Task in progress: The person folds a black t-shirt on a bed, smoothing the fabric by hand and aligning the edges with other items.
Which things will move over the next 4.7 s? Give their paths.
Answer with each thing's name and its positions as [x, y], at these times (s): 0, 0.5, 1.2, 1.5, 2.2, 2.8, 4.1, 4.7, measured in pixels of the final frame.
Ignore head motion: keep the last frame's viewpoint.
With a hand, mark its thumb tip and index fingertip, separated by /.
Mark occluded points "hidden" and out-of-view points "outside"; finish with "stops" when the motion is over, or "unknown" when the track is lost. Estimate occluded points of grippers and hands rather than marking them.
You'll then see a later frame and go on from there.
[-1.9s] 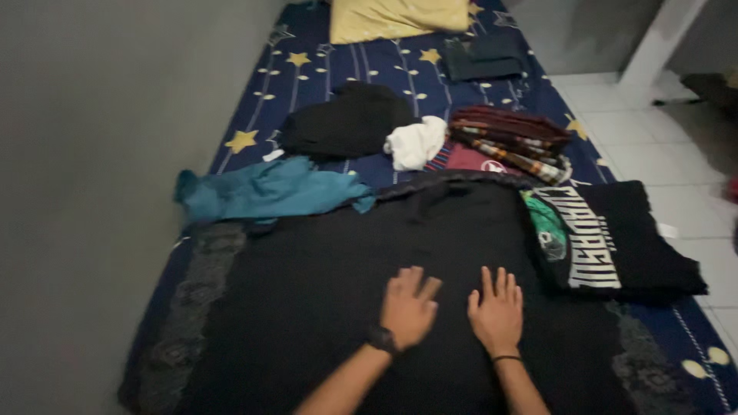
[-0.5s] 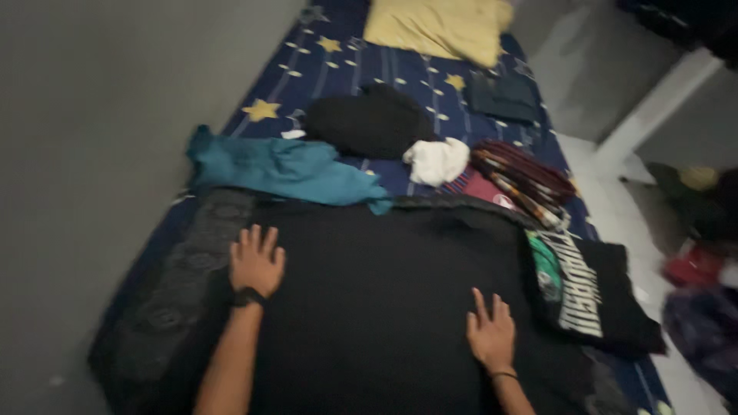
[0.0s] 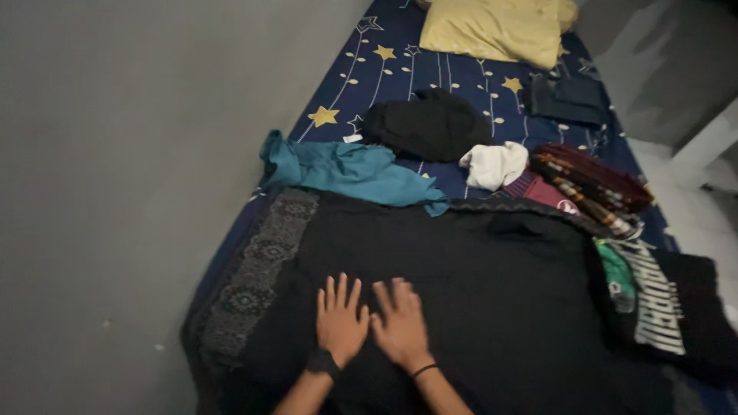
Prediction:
left hand: [366, 307]/[356, 280] [347, 306]/[336, 281] [567, 400]/[563, 361] [517, 383]/[518, 347] [347, 304]/[336, 279] [343, 299]/[329, 276] [337, 228]/[330, 208] [320, 280]/[304, 255]
right hand: [378, 313]/[384, 281] [515, 362]/[519, 330] [571, 374]/[589, 351] [578, 376]/[583, 351] [435, 340]/[453, 315] [533, 336]/[542, 308] [567, 345]/[579, 323] [340, 307]/[338, 281]

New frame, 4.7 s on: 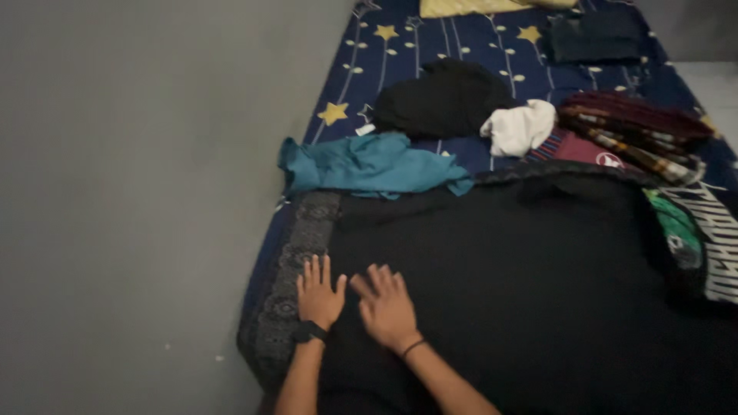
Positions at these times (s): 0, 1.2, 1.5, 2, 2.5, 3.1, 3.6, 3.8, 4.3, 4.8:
left hand: [343, 277]/[324, 256] [552, 271]/[541, 244] [609, 296]/[617, 278] [403, 217]/[394, 198] [372, 260]/[362, 238] [376, 256]/[367, 233] [380, 262]/[371, 240] [382, 265]/[373, 242] [488, 279]/[483, 254] [614, 246]/[621, 223]
right hand: [363, 302]/[358, 277] [608, 317]/[625, 292] [616, 320]/[635, 298] [594, 322]/[607, 303] [546, 243]/[553, 217] [388, 234]/[389, 216] [561, 247]/[568, 227] [596, 271]/[609, 252] [578, 288]/[594, 264] [631, 271]/[626, 250]

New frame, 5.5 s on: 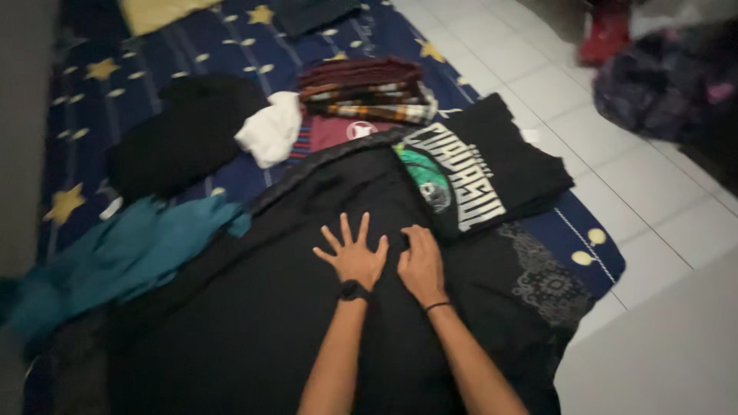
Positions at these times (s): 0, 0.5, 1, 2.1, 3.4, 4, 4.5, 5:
left hand: [384, 239]/[364, 214] [153, 370]/[121, 364] [338, 347]/[320, 317] [194, 291]/[175, 275] outside outside outside outside
right hand: [409, 250]/[405, 231] [402, 269]/[396, 247] [412, 261]/[407, 239] [390, 261]/[386, 239] [276, 399]/[260, 368] [429, 335]/[432, 300] outside/[248, 385] outside/[297, 390]

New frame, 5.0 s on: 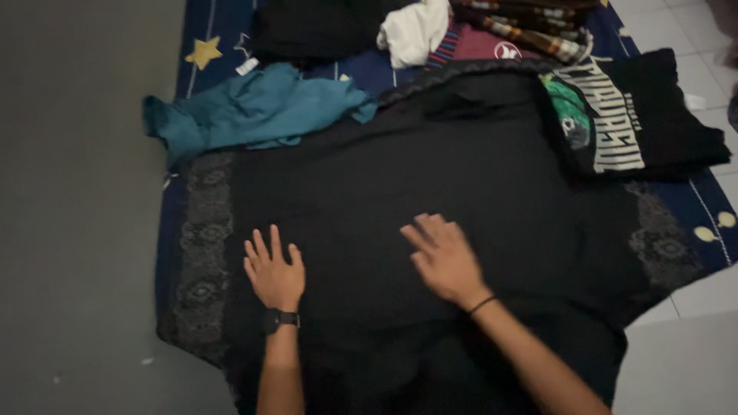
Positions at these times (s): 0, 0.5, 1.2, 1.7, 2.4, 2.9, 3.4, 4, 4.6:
left hand: [292, 246]/[271, 227] [295, 251]/[275, 231] [311, 264]/[309, 265] [317, 263]/[309, 252] [272, 204]/[252, 187] [312, 196]/[301, 171] [364, 121]/[355, 102] [395, 212]/[383, 184] [510, 242]/[504, 211]
right hand: [414, 255]/[409, 227] [526, 220]/[534, 192] [362, 238]/[353, 210] [542, 214]/[557, 185] [497, 225]/[507, 197] [471, 162]/[486, 138] [390, 127]/[390, 103] [502, 189]/[498, 169] [562, 224]/[582, 220]

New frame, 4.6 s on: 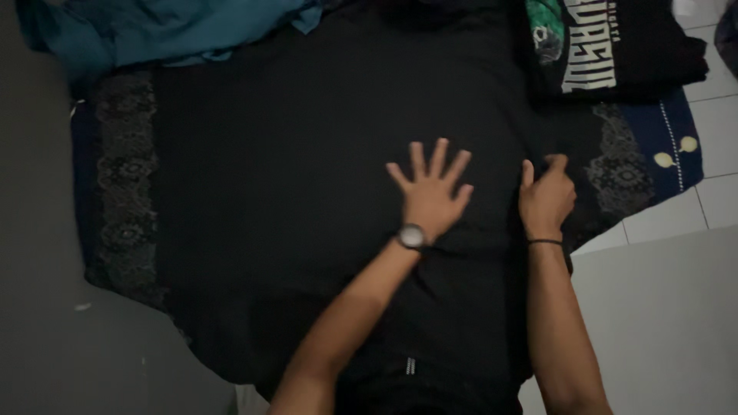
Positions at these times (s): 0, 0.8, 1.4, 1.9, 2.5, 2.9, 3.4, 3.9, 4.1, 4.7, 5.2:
plain black t-shirt: [352, 179] [352, 179] [352, 179] [352, 179] [357, 193] [362, 199] [361, 199] [357, 188] stops
left hand: [469, 189]/[464, 153] [360, 181]/[343, 151] [188, 212]/[156, 197] [159, 251]/[151, 249] [173, 300]/[161, 302] [193, 291]/[186, 294] [153, 293]/[159, 318] [159, 206]/[164, 198] [153, 223]/[143, 214] [154, 222]/[155, 227] [150, 225]/[150, 233]
right hand: [528, 165]/[550, 161] [427, 165]/[430, 139] [529, 172]/[545, 153] [529, 196]/[535, 207] [504, 232]/[504, 220] [488, 267]/[496, 255] [524, 231]/[548, 208] [492, 99]/[489, 86] [527, 134]/[532, 122] [512, 147]/[515, 138] [518, 152]/[523, 152]

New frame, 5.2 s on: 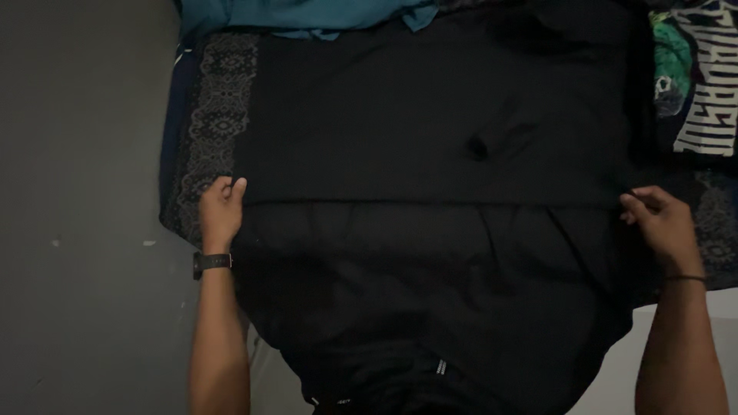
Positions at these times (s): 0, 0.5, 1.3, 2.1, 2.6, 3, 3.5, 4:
plain black t-shirt: [438, 194] [442, 197] [453, 198] [441, 206] [444, 209] [444, 206] [442, 205] [436, 206]
left hand: [244, 180]/[239, 187] [242, 179]/[237, 174] [290, 170]/[277, 146] [365, 193]/[375, 207] [355, 195]/[363, 212] [271, 190]/[276, 204] [311, 189]/[307, 174] [467, 193]/[459, 175]
right hand: [623, 200]/[627, 201] [623, 206]/[639, 202] [641, 216]/[642, 199] [554, 205]/[547, 220] [547, 199]/[547, 221] [608, 199]/[602, 206] [628, 217]/[653, 218] [505, 216]/[509, 198]

